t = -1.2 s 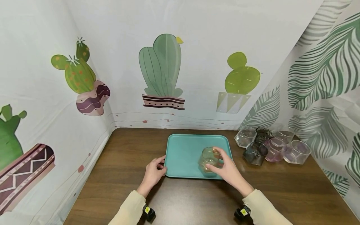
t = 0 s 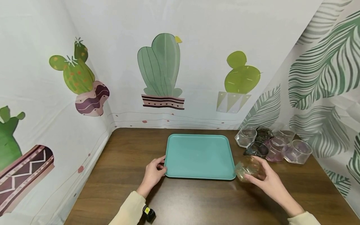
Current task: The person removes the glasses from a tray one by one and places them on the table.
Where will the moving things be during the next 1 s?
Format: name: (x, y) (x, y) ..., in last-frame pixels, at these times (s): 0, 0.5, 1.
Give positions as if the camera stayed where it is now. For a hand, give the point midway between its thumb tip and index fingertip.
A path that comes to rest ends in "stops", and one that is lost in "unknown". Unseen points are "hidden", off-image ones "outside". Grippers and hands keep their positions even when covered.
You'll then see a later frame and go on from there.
amber faceted glass: (247, 169) (258, 171) (264, 172)
right hand: (249, 166) (262, 169) (268, 170)

